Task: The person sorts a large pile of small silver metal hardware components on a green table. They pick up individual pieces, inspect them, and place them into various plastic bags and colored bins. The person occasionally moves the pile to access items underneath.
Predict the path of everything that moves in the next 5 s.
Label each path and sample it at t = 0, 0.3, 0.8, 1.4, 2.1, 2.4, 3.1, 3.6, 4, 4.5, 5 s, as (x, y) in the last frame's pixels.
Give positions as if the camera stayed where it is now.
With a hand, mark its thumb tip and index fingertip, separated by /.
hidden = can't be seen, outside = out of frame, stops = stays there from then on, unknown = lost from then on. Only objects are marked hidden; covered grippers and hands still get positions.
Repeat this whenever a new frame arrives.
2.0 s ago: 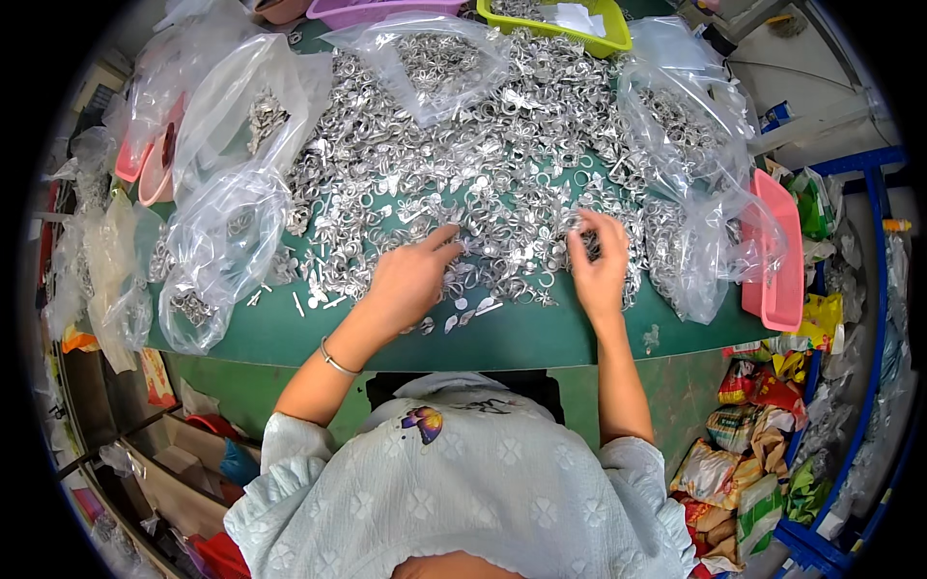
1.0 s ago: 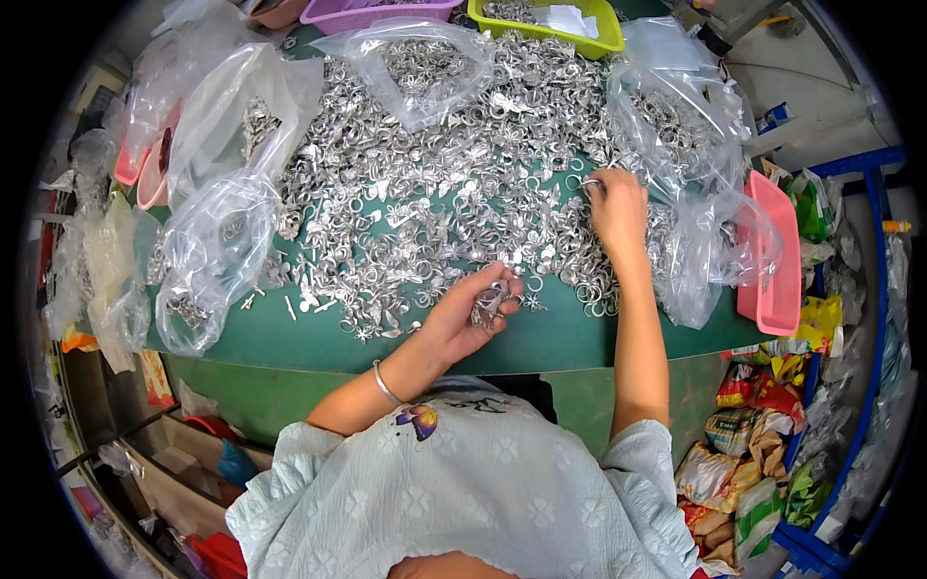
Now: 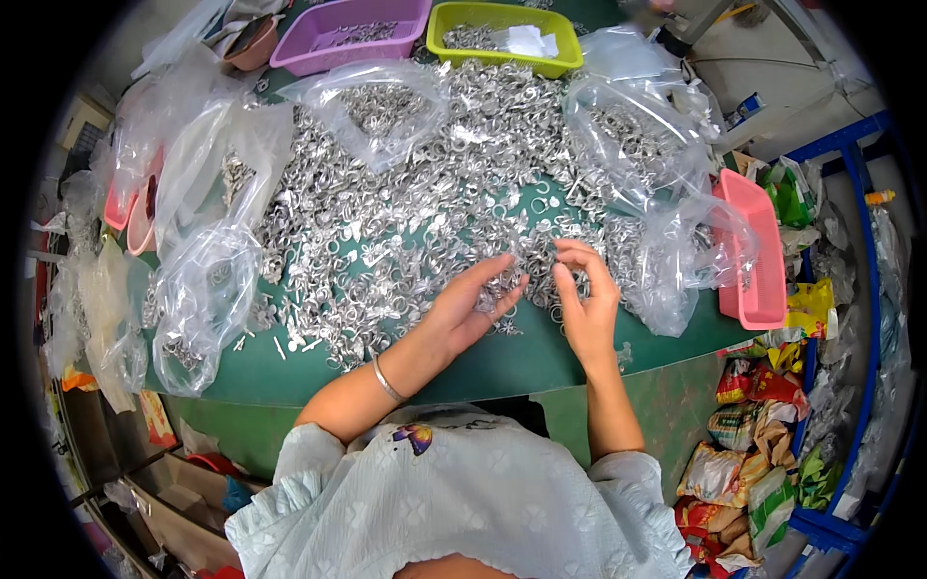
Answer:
bunch of silver leaf-shaped pieces: hidden hidden hidden hidden hidden hidden hidden hidden (514, 353) (521, 341) (527, 328)
left hand: (503, 258)/(514, 259) (611, 112)/(614, 112) (583, 142)/(549, 138) (621, 126)/(615, 126) (515, 296)/(538, 267) (461, 267)/(471, 250) (494, 302)/(516, 270) (470, 280)/(476, 254) (513, 326)/(525, 343) (527, 319)/(545, 327) (527, 297)/(553, 303)
right hand: (554, 269)/(561, 258) (571, 273)/(588, 246) (586, 176)/(595, 177) (650, 103)/(661, 101) (525, 319)/(555, 274) (508, 285)/(516, 262) (574, 289)/(586, 285) (592, 283)/(593, 275) (570, 271)/(577, 262) (578, 250)/(589, 250) (597, 255)/(603, 246)

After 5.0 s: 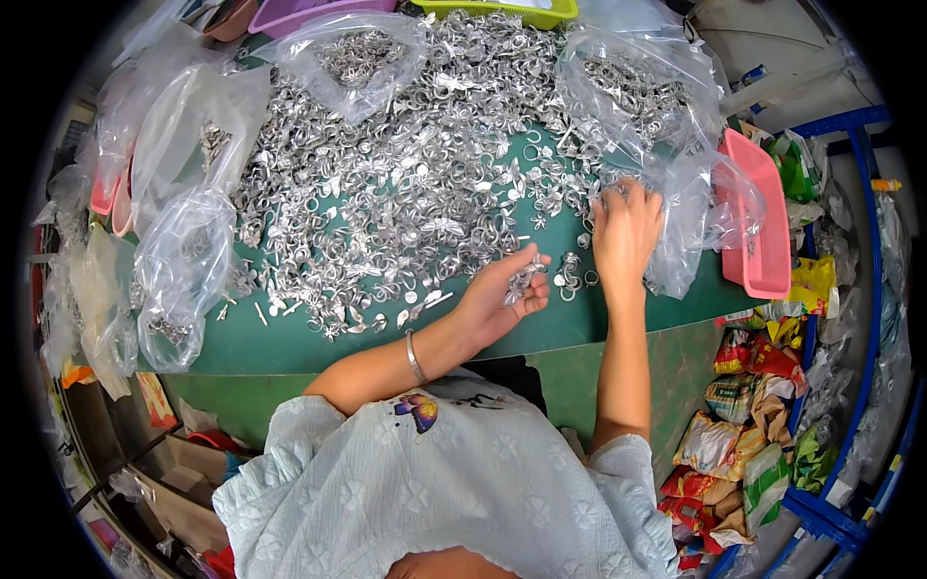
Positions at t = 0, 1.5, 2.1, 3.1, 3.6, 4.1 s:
bunch of silver leaf-shaped pieces: (519, 285) (530, 286) (519, 313) (495, 323) (480, 322) (465, 329)
left hand: (519, 252)/(547, 259) (534, 264)/(546, 249) (537, 282)/(551, 271) (516, 282)/(534, 289) (499, 284)/(521, 272) (472, 282)/(499, 290)
right hand: (595, 211)/(602, 202) (582, 240)/(581, 238) (596, 211)/(592, 191) (543, 208)/(545, 199) (548, 196)/(559, 186) (469, 239)/(458, 209)

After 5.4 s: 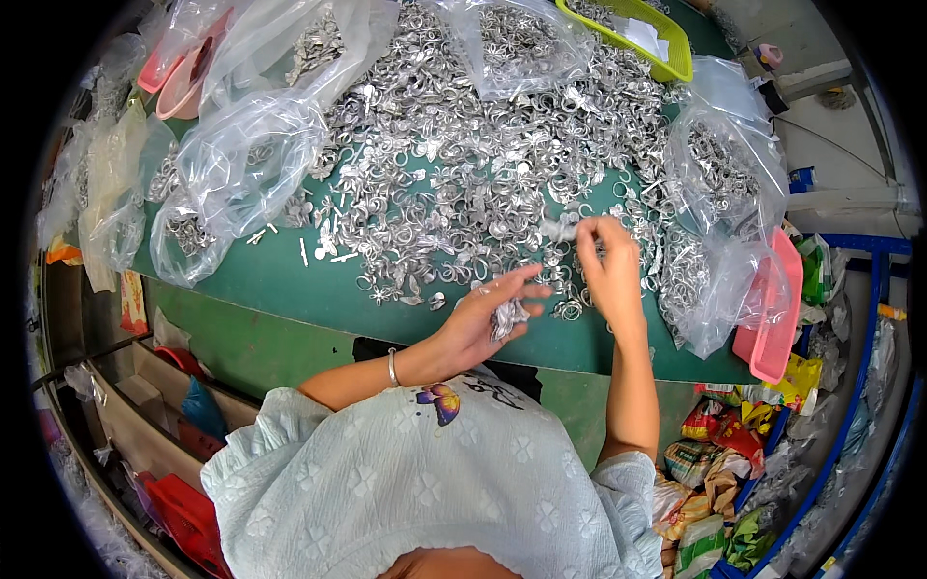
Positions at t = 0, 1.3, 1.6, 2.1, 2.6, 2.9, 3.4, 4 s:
bunch of silver leaf-shaped pieces: (505, 318) (494, 308) (496, 312) (485, 307) (487, 314) (489, 332) (467, 336) (467, 332)
left hand: (518, 268)/(537, 273) (504, 265)/(541, 278) (509, 262)/(548, 293) (493, 252)/(509, 300) (510, 271)/(515, 295) (519, 292)/(532, 307) (495, 301)/(509, 313) (496, 298)/(510, 308)
right hand: (574, 238)/(575, 235) (604, 208)/(612, 199) (606, 195)/(615, 185) (637, 235)/(648, 215) (746, 267)/(755, 257) (514, 247)/(521, 193) (594, 237)/(592, 218) (589, 220)/(580, 214)

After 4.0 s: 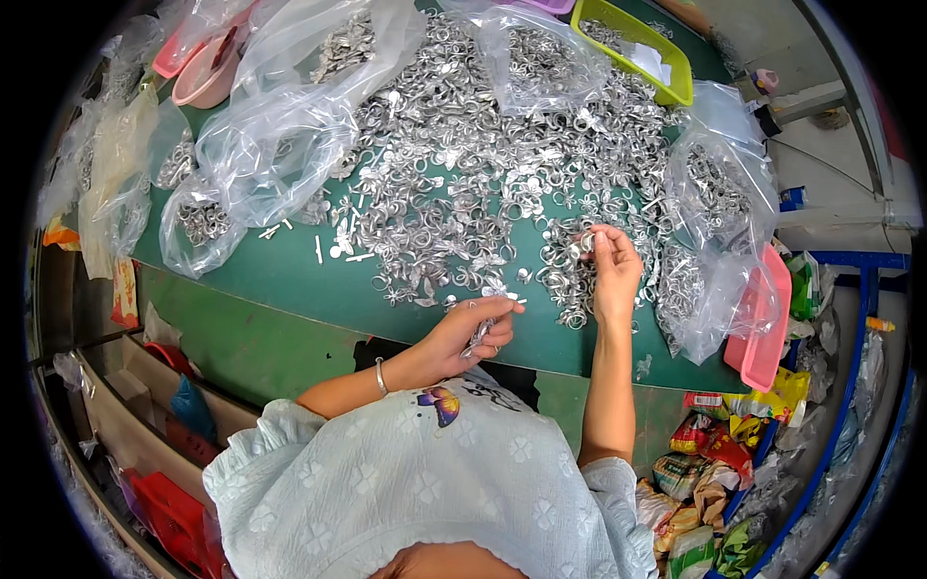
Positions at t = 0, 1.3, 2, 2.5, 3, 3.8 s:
bunch of silver leaf-shaped pieces: (478, 334) (479, 335) (483, 345) (473, 343) (476, 339) (517, 319)
left hand: (508, 303)/(520, 313) (510, 308)/(518, 315) (514, 314)/(524, 322) (496, 307)/(514, 312) (492, 302)/(516, 309) (534, 302)/(554, 299)
right hand: (595, 234)/(586, 228) (732, 307)/(732, 294) (516, 278)/(535, 232) (511, 235)/(517, 217) (530, 276)/(543, 261) (524, 200)/(526, 174)

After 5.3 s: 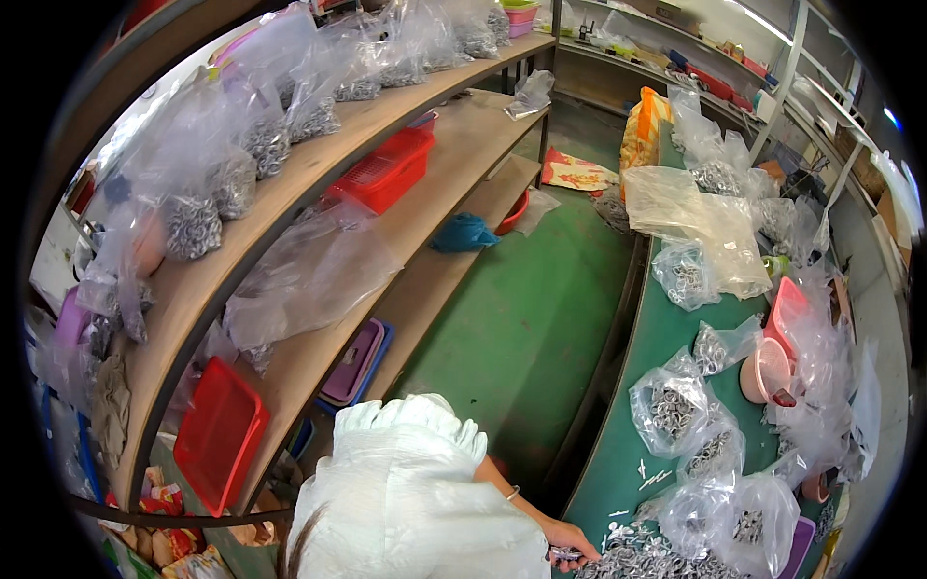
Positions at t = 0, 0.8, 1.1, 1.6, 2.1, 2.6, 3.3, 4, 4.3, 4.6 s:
bunch of silver leaf-shaped pieces: (565, 554) (550, 548) (537, 570) outside outside outside outside outside outside outside
left hand: (601, 558)/(575, 566) (576, 562)/(555, 560) outside outside outside outside outside outside outside outside

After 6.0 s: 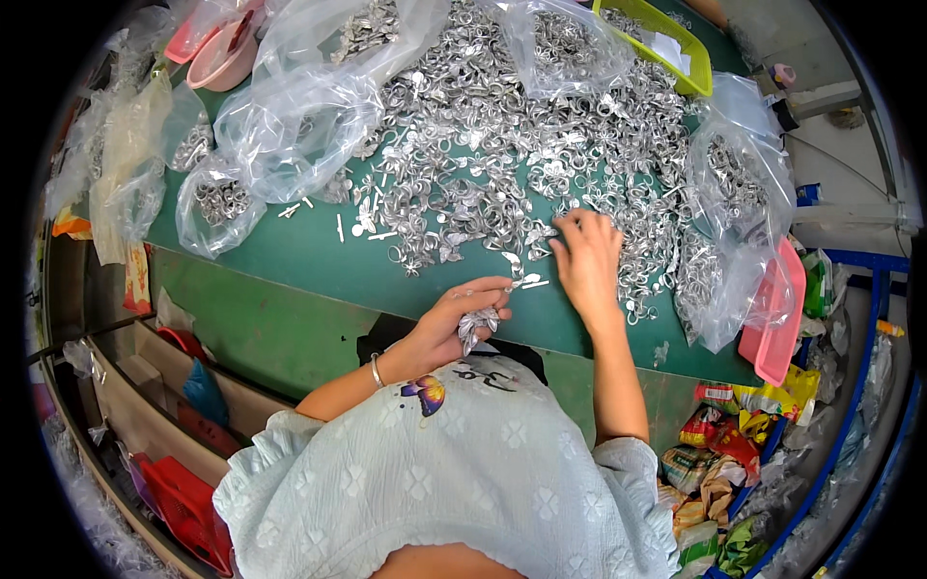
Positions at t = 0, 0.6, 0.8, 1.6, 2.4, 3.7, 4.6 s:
left hand: (495, 291)/(507, 282) (492, 292)/(508, 279) (491, 290)/(505, 276) (485, 283)/(506, 271) (484, 282)/(491, 300) (483, 292)/(499, 277) (473, 291)/(495, 282)
right hand: (560, 238)/(564, 226) (560, 232)/(565, 224) (552, 239)/(559, 225) (574, 245)/(573, 246) (606, 186)/(597, 187) (544, 194)/(552, 169) (579, 188)/(580, 180)

